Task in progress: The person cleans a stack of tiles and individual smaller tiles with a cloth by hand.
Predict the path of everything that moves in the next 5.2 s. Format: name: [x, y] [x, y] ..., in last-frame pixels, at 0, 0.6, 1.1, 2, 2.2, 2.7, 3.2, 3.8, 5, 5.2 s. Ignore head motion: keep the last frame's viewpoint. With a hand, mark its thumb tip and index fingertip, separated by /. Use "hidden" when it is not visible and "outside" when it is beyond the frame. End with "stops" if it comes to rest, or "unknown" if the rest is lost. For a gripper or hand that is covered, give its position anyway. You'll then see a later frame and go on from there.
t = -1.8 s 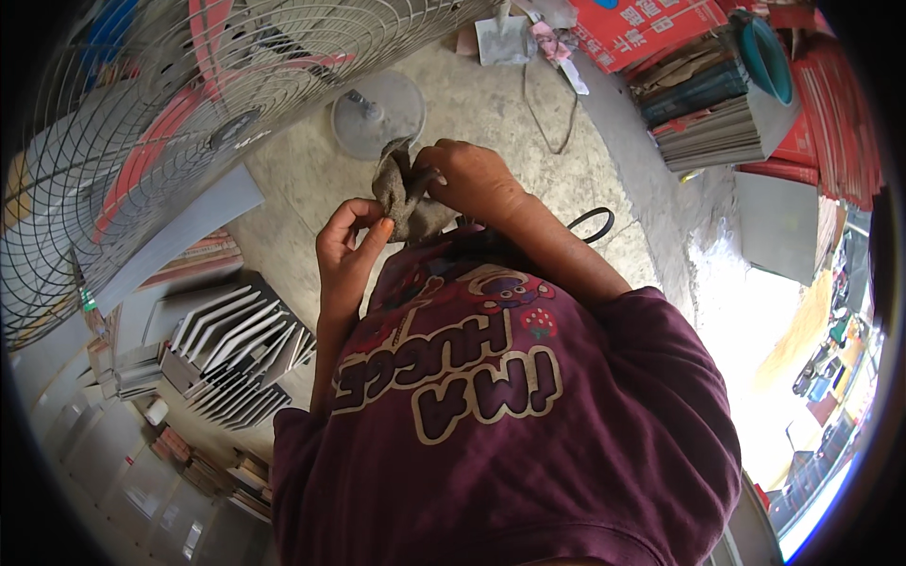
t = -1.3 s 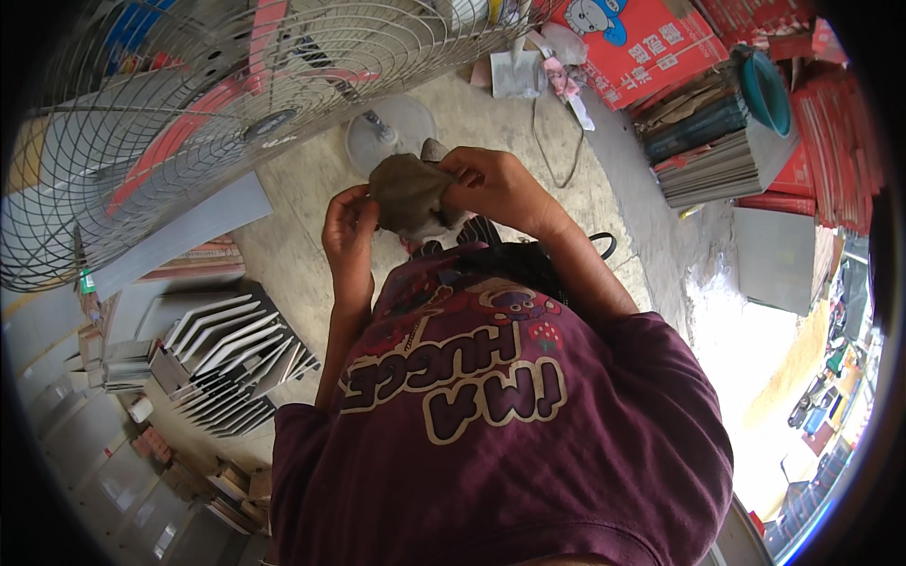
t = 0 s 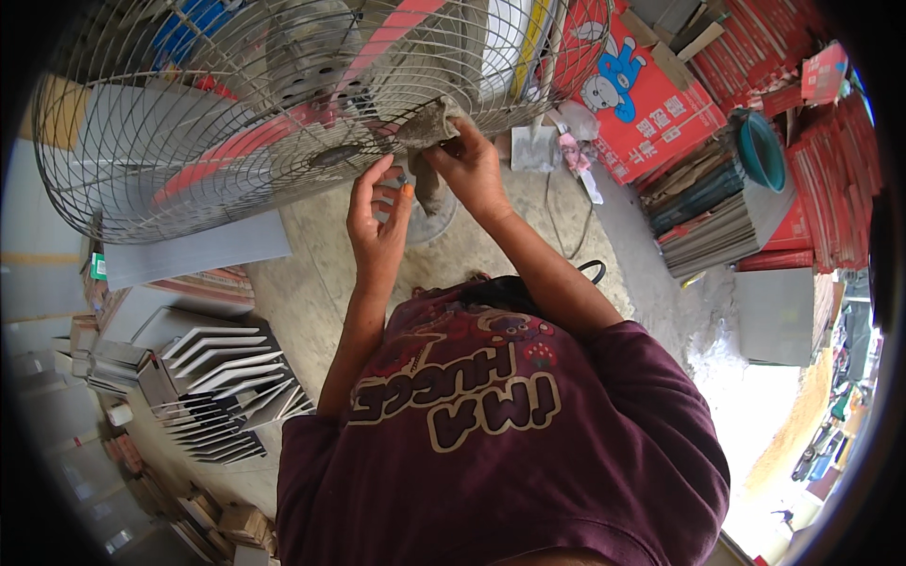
gray-brown cleaning cloth: [428, 139] [423, 241] [397, 235] [409, 230] [425, 215] [398, 131] [405, 135] [452, 113] [603, 46] [587, 76]
left hand: [412, 188]/[391, 157] [389, 211]/[385, 197] [370, 200]/[367, 194] [379, 209]/[376, 198] [369, 210]/[364, 203] [380, 177]/[377, 166] [388, 182]/[386, 172] [406, 153]/[406, 149] [585, 87]/[580, 78] [575, 107]/[572, 101]
right hand: [425, 150]/[431, 130] [437, 225]/[420, 209] [439, 235]/[423, 206] [440, 229]/[441, 213] [457, 194]/[454, 186] [412, 119]/[414, 101] [422, 126]/[420, 107] [480, 90]/[480, 77] [615, 18]/[628, 13] [598, 54]/[604, 51]

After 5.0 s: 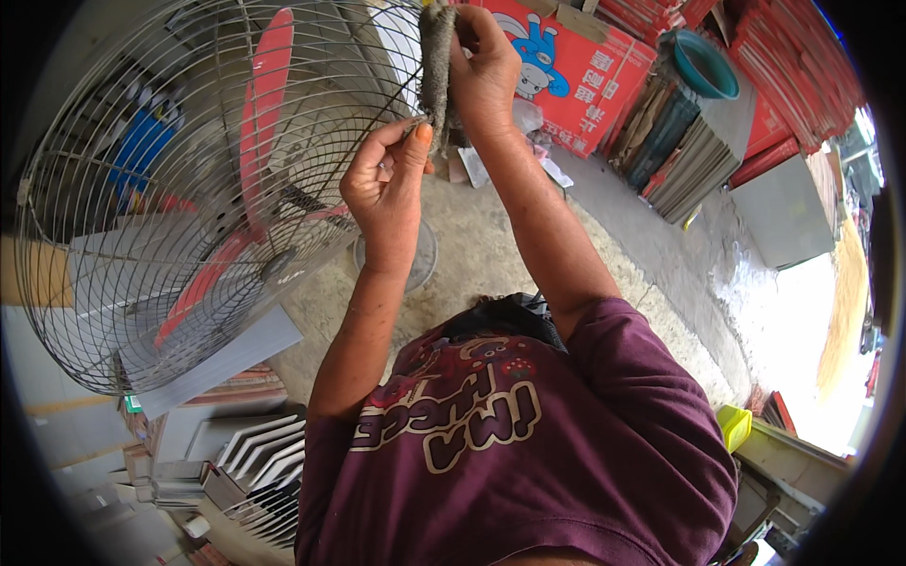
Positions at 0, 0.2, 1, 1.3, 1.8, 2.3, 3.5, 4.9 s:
gray-brown cleaning cloth: [436, 71] [455, 98] [437, 93] [416, 126] [378, 217] [374, 192] [381, 279] [392, 466]
left hand: [426, 131]/[421, 122] [443, 144]/[440, 138] [409, 154]/[408, 147] [358, 175]/[359, 170] [305, 209]/[310, 197] [293, 233]/[294, 223] [337, 333]/[333, 328] [412, 493]/[403, 495]
right hand: [445, 30]/[456, 15] [465, 65]/[472, 57] [451, 55]/[454, 42] [455, 90]/[461, 75] [427, 190]/[429, 171] [441, 140]/[443, 130] [416, 207]/[402, 199] [376, 438]/[363, 443]

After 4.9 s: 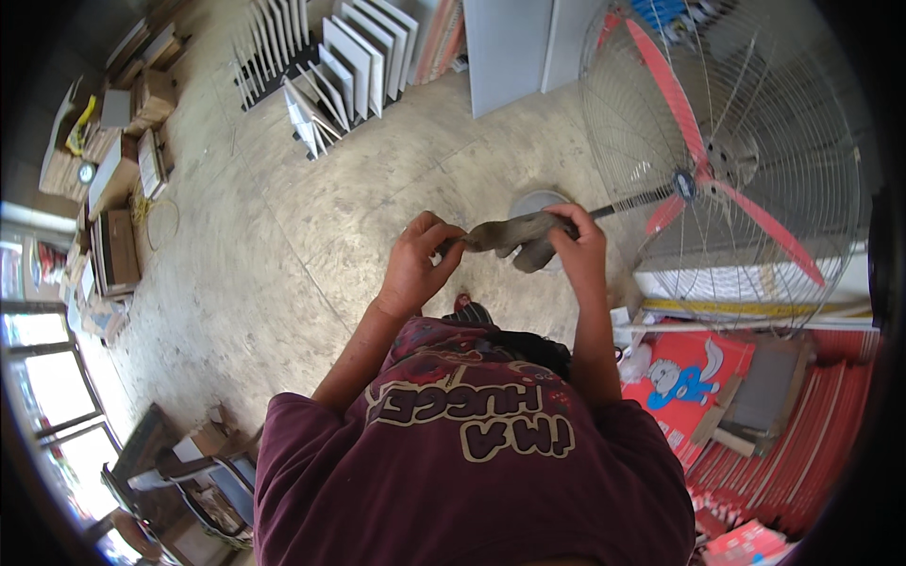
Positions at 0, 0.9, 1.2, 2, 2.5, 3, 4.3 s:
gray-brown cleaning cloth: [515, 235] [459, 258] [445, 259] [318, 280] [283, 298] [260, 220] [276, 78]
left hand: [459, 246]/[462, 235] [455, 271]/[444, 263] [433, 271]/[426, 267] [287, 292]/[280, 294] [282, 302]/[274, 301] [263, 229]/[254, 228] [258, 100]/[256, 93]
right hand: [554, 229]/[549, 212] [468, 255]/[457, 239] [454, 259]/[444, 244] [360, 263]/[359, 250] [292, 294]/[286, 282] [272, 238]/[261, 208] [297, 67]/[304, 56]

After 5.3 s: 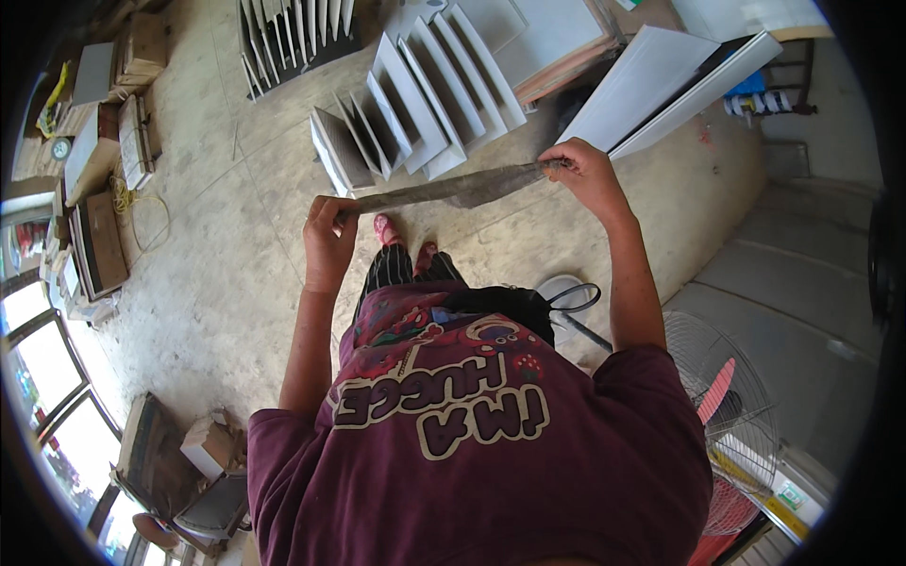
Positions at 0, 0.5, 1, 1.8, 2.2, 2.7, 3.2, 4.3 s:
gray-brown cleaning cloth: [460, 188] [436, 66] [441, 4] [486, 135] [507, 133] [467, 33] [447, 42] [498, 116]
left hand: [352, 212]/[355, 206] [345, 69]/[346, 64] [375, 43]/[376, 39] [448, 196]/[451, 197] [444, 185]/[446, 183] [371, 46]/[372, 42] [404, 95]/[405, 94] [426, 116]/[426, 115]
right hand: [550, 170]/[547, 157] [534, 32]/[529, 24] [521, 2]/outside [568, 157]/[566, 153] [591, 141]/[588, 136] [540, 3]/outside [528, 51]/[524, 49] [564, 82]/[560, 78]

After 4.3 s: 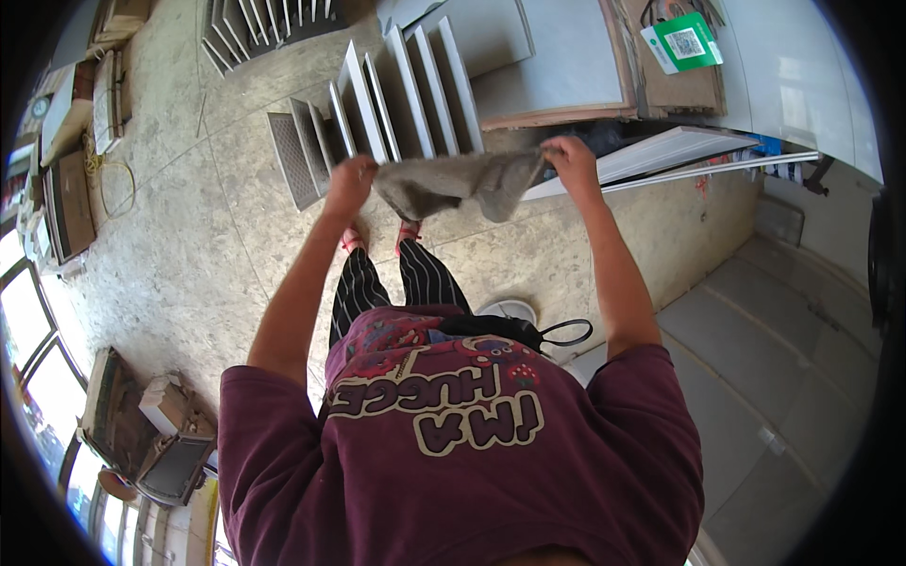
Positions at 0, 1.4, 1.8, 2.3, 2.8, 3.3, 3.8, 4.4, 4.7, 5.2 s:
gray-brown cleaning cloth: [456, 184] [414, 79] [411, 82] [437, 163] [449, 157] [406, 46] [441, 167] [456, 171] [417, 47] [427, 122]
left hand: [372, 170]/[374, 166] [359, 91]/[357, 87] [360, 89]/[351, 83] [390, 189]/[383, 183] [376, 168]/[373, 165] [355, 88]/[349, 85] [398, 214]/[394, 211] [385, 189]/[381, 183] [347, 88]/[340, 84] [385, 169]/[382, 166]
right hand: [549, 153]/[546, 145] [482, 66]/[480, 60] [464, 66]/[473, 59] [492, 156]/[505, 155] [504, 135]/[516, 133] [469, 48]/[474, 39] [503, 177]/[503, 166] [519, 162]/[518, 153] [484, 57]/[483, 46] [494, 127]/[492, 116]

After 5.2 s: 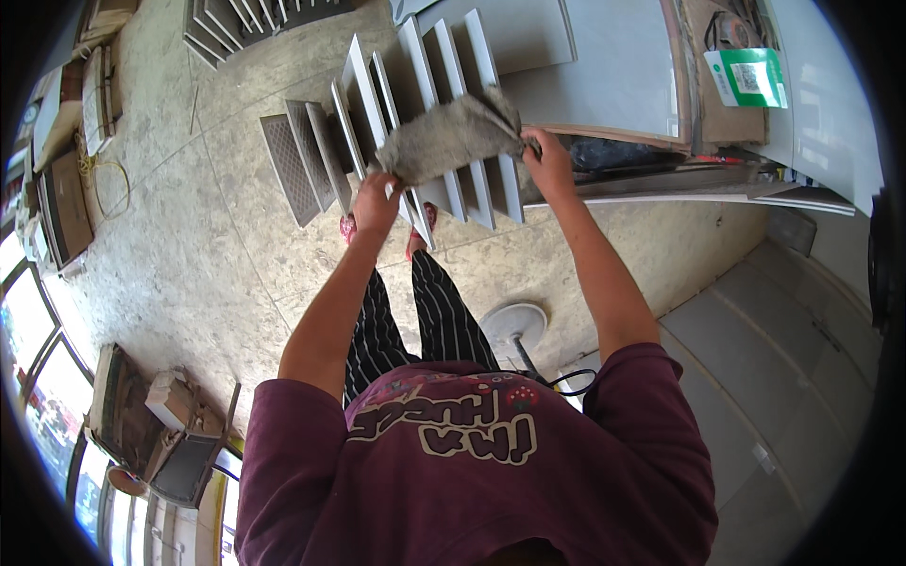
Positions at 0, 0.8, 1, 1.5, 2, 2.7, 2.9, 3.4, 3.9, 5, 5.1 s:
gray-brown cleaning cloth: [449, 136] [464, 166] [435, 45] [447, 135] [472, 242] [427, 38] [428, 64] [465, 204] [474, 226] [457, 183] [459, 195]
left hand: [398, 187]/[394, 184] [372, 184]/[368, 178] [344, 91]/[337, 86] [397, 188]/[390, 185] [416, 281]/[413, 275] [354, 83]/[347, 80] [372, 124]/[369, 119] [417, 256]/[414, 251] [390, 238]/[387, 231] [408, 239]/[403, 234] [411, 249]/[407, 245]
right hand: [529, 148]/[527, 135] [552, 165]/[549, 152] [527, 65]/[526, 52] [526, 146]/[524, 134] [541, 255]/[540, 244] [504, 53]/[504, 42] [507, 84]/[505, 72] [532, 215]/[533, 203] [546, 213]/[544, 201] [527, 192]/[525, 180] [528, 201]/[526, 189]

